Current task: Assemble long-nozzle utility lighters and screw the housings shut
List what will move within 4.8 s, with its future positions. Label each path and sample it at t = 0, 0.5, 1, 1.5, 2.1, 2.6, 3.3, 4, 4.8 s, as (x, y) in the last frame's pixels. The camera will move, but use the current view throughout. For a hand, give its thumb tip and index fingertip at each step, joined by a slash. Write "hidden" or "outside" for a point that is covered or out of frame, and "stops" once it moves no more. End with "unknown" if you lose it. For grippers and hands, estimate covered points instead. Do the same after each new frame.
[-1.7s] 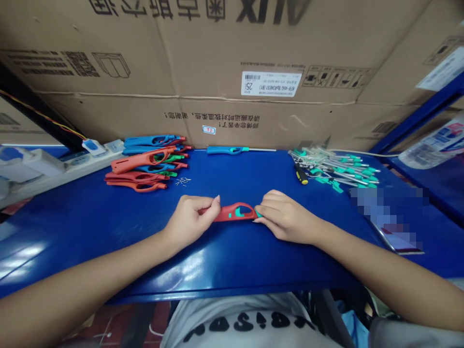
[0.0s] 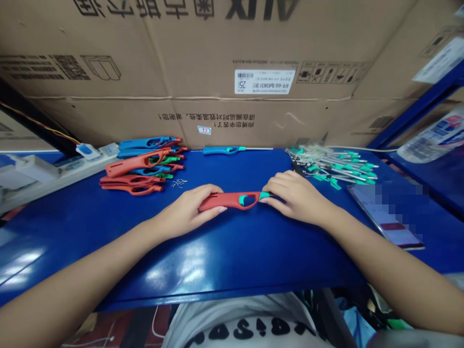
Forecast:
red long-nozzle lighter: (243, 200) (245, 205) (244, 208) (244, 210) (242, 215) (238, 217) (253, 211) stops
black and yellow screwdriver: (297, 169) (297, 169) (296, 167) (296, 164) (189, 178) (185, 180) (261, 171) (248, 184) (249, 177)
small silver screw: hidden hidden hidden hidden hidden hidden (235, 194) (227, 205) (222, 197)
left hand: (225, 209)/(225, 197) (228, 217)/(228, 206) (223, 217)/(231, 205) (220, 218)/(230, 206) (225, 224)/(237, 215) (226, 225)/(236, 217) (224, 210)/(233, 195) (221, 213)/(230, 208) (219, 193)/(220, 191)
right hand: (262, 200)/(264, 196) (263, 203)/(269, 207) (287, 170)/(293, 169) (291, 168)/(295, 158) (201, 175)/(200, 170) (197, 180)/(196, 173) (276, 149)/(269, 164) (260, 161)/(257, 174) (269, 157)/(262, 169)

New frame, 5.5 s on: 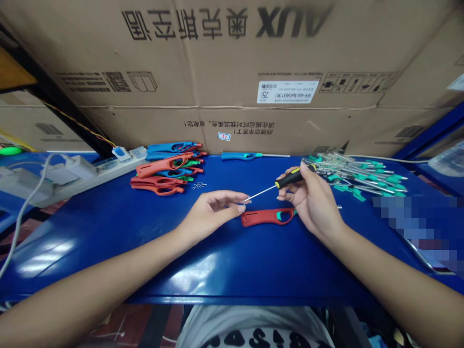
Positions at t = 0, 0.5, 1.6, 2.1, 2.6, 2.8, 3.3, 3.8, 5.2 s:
red long-nozzle lighter: (276, 217) (276, 217) (265, 219) (265, 217) (266, 218) (266, 218) (266, 222) (273, 222) (276, 221)
black and yellow screwdriver: (281, 183) (279, 185) (257, 193) (267, 190) (262, 193) (262, 192) (257, 195) (264, 195) (265, 195)
small silver screw: (247, 202) (244, 206) (249, 225) (248, 219) hidden hidden hidden hidden hidden
left hand: (247, 210)/(248, 199) (247, 210)/(249, 208) (253, 231)/(252, 233) (250, 228)/(258, 213) (251, 230)/(258, 216) (252, 230)/(257, 219) (255, 234)/(258, 227) (257, 236)/(263, 223) (258, 236)/(263, 223)
right hand: (299, 163)/(292, 173) (296, 164)/(288, 176) (257, 207)/(245, 168) (263, 198)/(269, 161) (259, 204)/(261, 167) (258, 204)/(259, 163) (256, 208)/(250, 167) (256, 202)/(253, 177) (268, 193)/(254, 170)

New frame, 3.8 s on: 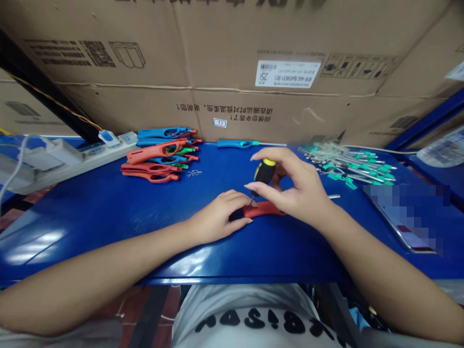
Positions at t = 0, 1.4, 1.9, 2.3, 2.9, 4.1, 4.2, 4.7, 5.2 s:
right hand: (252, 186)/(250, 161) (265, 176)/(251, 154) (262, 178)/(250, 155) (255, 180)/(252, 155) (262, 181)/(249, 156) (269, 173)/(247, 152) (256, 185)/(248, 167) (263, 176)/(248, 158) (262, 178)/(249, 149)

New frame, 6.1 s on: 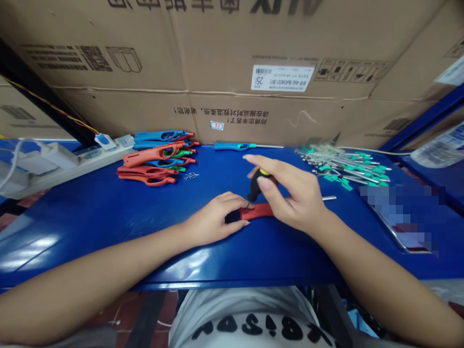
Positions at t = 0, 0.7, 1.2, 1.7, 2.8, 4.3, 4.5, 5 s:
red long-nozzle lighter: (265, 210) (266, 210) (267, 210) (264, 212) (263, 211) (239, 153) stops
black and yellow screwdriver: (257, 185) (255, 185) (260, 186) (254, 185) (263, 186) (303, 173) (302, 171) (305, 169)
left hand: (249, 223)/(254, 210) (249, 223)/(256, 210) (249, 224)/(255, 211) (249, 224)/(255, 212) (249, 224)/(256, 210) (223, 155)/(227, 153) (223, 154)/(227, 150) (214, 135)/(205, 144)
right hand: (257, 184)/(244, 163) (260, 182)/(242, 163) (253, 188)/(245, 170) (262, 184)/(241, 158) (254, 195)/(246, 173) (296, 177)/(292, 173) (296, 172)/(291, 165) (297, 168)/(292, 161)

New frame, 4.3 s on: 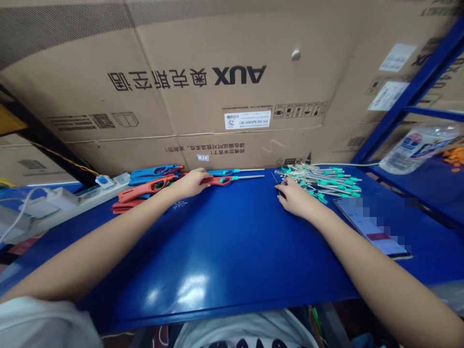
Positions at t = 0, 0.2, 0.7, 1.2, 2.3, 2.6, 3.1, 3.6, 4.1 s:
orange-red slotted housing half: (144, 189) (144, 189) (144, 189) hidden (227, 232) (226, 231) (227, 222) (235, 230) (237, 235)
orange-red housing half: hidden hidden hidden hidden hidden (228, 226) (229, 217) (232, 215) (232, 214)
left hand: (209, 183)/(213, 180) (209, 182)/(214, 177) (197, 168)/(192, 176) unknown
right hand: (277, 196)/(274, 192) (276, 191)/(273, 185) (277, 188)/(273, 182) (269, 186)/(265, 185) (250, 235)/(245, 232) (254, 234)/(253, 230) (250, 227)/(253, 223) (252, 217)/(260, 221) (289, 176)/(283, 167)

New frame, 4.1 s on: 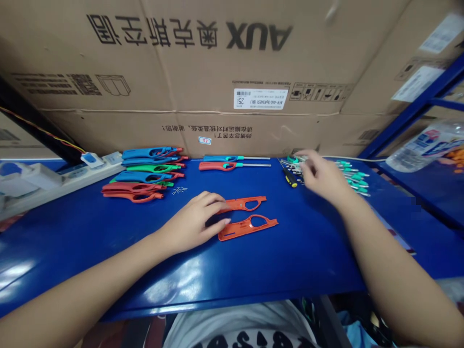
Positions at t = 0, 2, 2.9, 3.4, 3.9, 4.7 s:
orange-red slotted housing half: (246, 227) (243, 222) (231, 222) (241, 228) stops
orange-red housing half: (240, 204) (226, 202) stops
metal nozzle with green collar and wires: hidden hidden (286, 171) (242, 213) (244, 213) (241, 222)
left hand: (228, 220)/(233, 211) (227, 228)/(232, 224) (220, 222)/(225, 208) (236, 215)/(244, 220) (233, 219)/(238, 218) (233, 227)/(239, 221)
right hand: (301, 166)/(294, 156) (319, 175)/(315, 174) (286, 175)/(282, 174) (254, 216)/(233, 207) (249, 219)/(246, 216) (245, 228)/(242, 223)

